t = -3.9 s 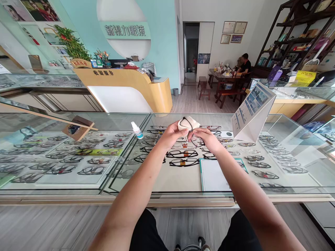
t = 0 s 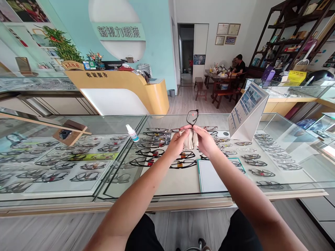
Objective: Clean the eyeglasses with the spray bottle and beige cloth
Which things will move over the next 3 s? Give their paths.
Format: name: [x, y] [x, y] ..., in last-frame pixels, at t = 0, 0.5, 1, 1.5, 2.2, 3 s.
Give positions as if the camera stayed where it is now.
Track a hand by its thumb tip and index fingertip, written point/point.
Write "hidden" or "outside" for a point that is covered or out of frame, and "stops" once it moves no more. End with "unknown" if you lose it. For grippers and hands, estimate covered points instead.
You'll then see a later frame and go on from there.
left hand: [189, 129]/[191, 136] [195, 141]/[196, 135] [197, 137]/[196, 139] [192, 131]/[192, 136] [191, 131]/[191, 137] [195, 142]/[191, 143]

